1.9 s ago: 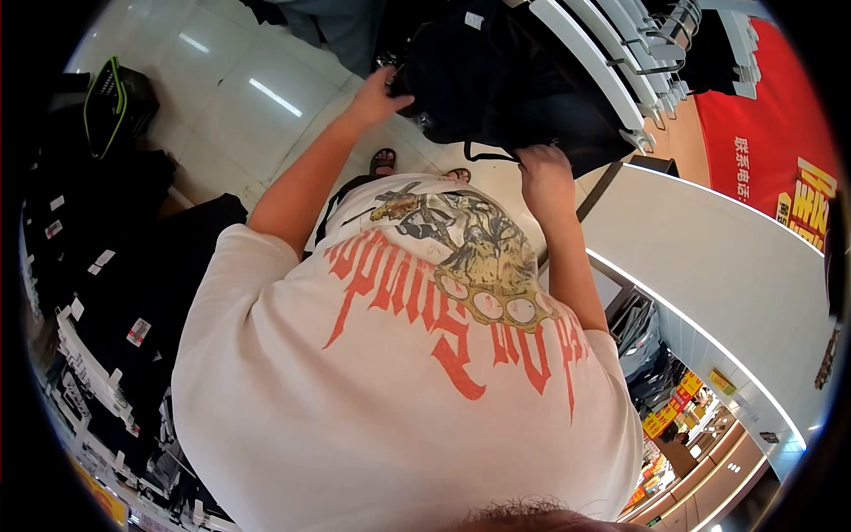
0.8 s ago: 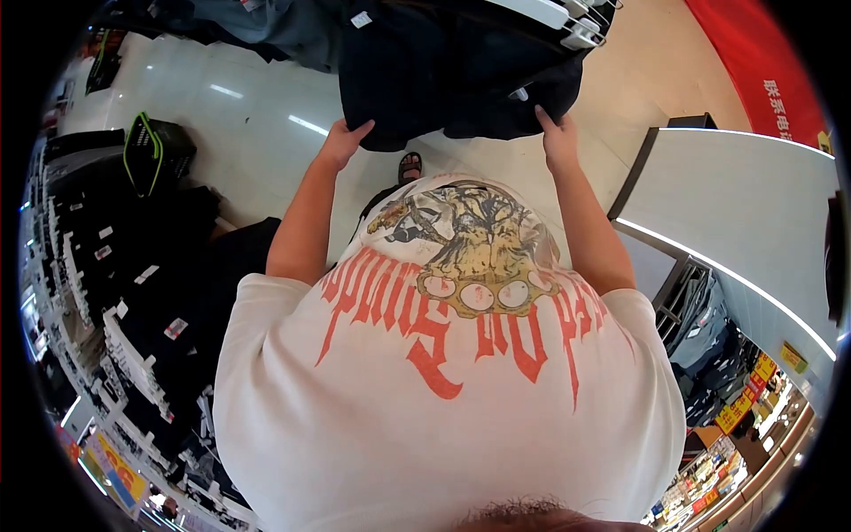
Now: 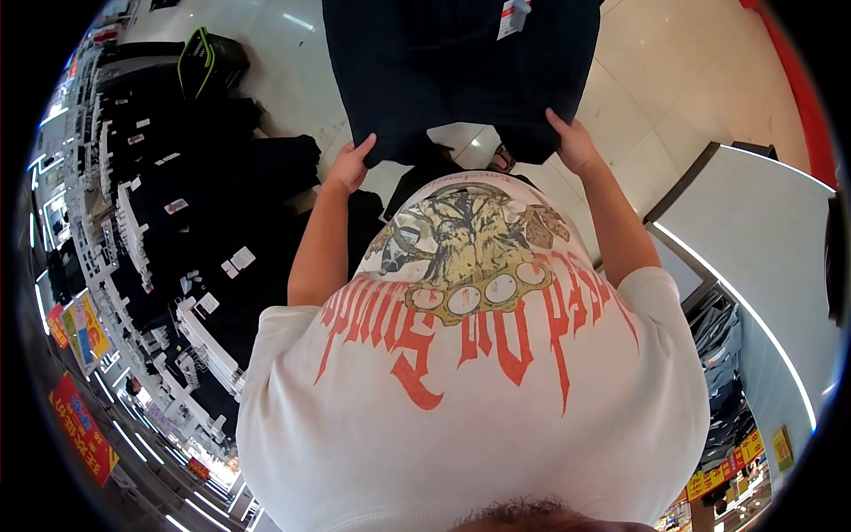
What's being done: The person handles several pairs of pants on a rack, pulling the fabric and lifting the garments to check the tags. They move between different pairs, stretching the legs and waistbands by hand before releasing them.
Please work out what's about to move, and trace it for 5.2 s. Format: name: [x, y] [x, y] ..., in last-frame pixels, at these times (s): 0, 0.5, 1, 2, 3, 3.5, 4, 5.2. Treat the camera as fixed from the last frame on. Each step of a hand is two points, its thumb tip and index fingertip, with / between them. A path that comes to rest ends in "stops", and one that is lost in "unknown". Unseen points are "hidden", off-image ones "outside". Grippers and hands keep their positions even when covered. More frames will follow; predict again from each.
dark navy pants: [459, 69] [461, 96] [493, 137] [522, 122] [514, 141] [468, 234] [478, 240] [481, 161]
left hand: [375, 134]/[380, 134] [399, 202]/[407, 187] [416, 239]/[430, 220] [423, 327]/[423, 314] [389, 291]/[390, 279] [450, 305]/[464, 292] [462, 319]/[456, 294] [466, 312]/[466, 297]
right hand: [546, 110]/[536, 110] [532, 190]/[525, 173] [533, 246]/[534, 226] [570, 293]/[572, 277] [585, 262]/[591, 244] [491, 316]/[495, 294] [506, 317]/[513, 314] [506, 330]/[520, 326]

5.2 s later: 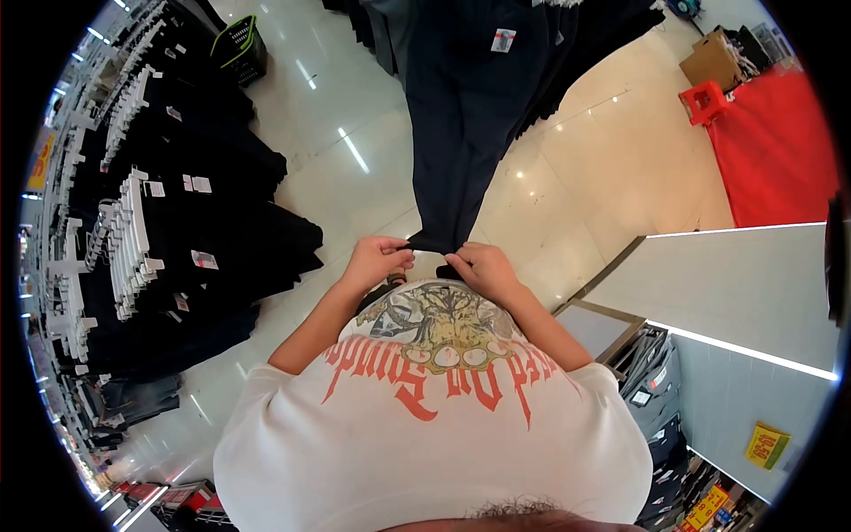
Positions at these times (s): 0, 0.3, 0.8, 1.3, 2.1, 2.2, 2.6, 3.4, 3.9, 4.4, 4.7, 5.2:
dark navy pants: [461, 100] [460, 101] [460, 92] [451, 94] [448, 99] [447, 97] [449, 91] [472, 74] [464, 92] [470, 89] [461, 106] [458, 125]
left hand: [408, 253]/[409, 246] [413, 257]/[412, 249] [418, 249]/[413, 249] [408, 236]/[407, 237] [414, 251]/[419, 250] [415, 252]/[418, 248] [427, 237]/[421, 233] [440, 200]/[441, 197] [440, 213]/[439, 207] [461, 230]/[461, 225] [441, 225]/[447, 217] [413, 227]/[425, 228]
right hand: [450, 259]/[462, 266] [451, 260]/[462, 264] [455, 247]/[464, 253] [458, 246]/[466, 249] [464, 250]/[468, 249] [465, 248]/[470, 247] [469, 233]/[475, 232] [480, 240]/[486, 245] [469, 238]/[478, 246] [464, 234]/[467, 221] [482, 233]/[480, 218] [480, 247]/[475, 228]

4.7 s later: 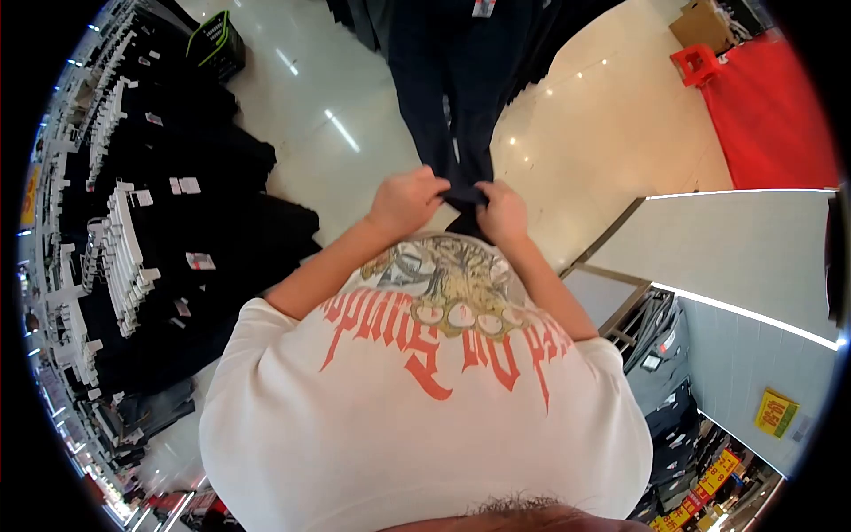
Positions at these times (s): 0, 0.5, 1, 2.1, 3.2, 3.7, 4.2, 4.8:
dark navy pants: [449, 73] [449, 92] [453, 85] [430, 88] [451, 92] [441, 115] [450, 105] [450, 103]
left hand: [438, 198]/[444, 189] [410, 203]/[422, 202] [429, 218]/[429, 189] [445, 207]/[438, 203] [448, 220]/[454, 184] [437, 234]/[433, 215] [436, 220]/[436, 214] [436, 227]/[440, 221]
right hand: [481, 203]/[479, 187] [480, 217]/[474, 198] [500, 182]/[497, 158] [451, 222]/[445, 188] [469, 214]/[460, 205] [447, 226]/[449, 223] stops

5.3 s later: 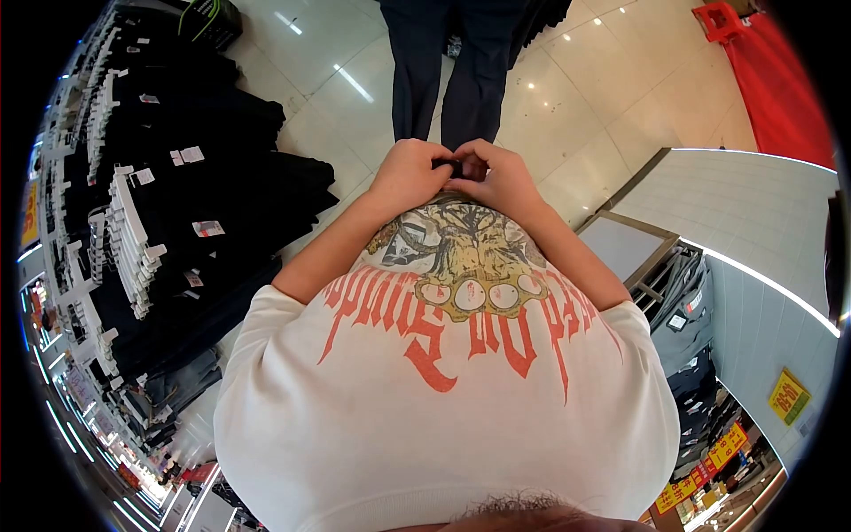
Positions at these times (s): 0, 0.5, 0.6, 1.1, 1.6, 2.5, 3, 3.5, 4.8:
dark navy pants: [463, 37] [462, 37] [461, 37] [468, 39] [460, 21] outside outside outside outside
left hand: [451, 165]/[454, 160] [456, 158]/[451, 153] [444, 153]/[439, 148] [400, 150]/[395, 142] [404, 145]/[398, 138] [372, 189]/[362, 190] [364, 194]/[355, 196] [412, 98]/[406, 101] outside
right hand: [456, 185]/[460, 162] [479, 156]/[472, 145] [497, 151]/[489, 140] [514, 163]/[506, 141] [501, 164]/[482, 149] [475, 184]/[478, 181] [514, 212]/[515, 218] [544, 158]/[542, 160] outside

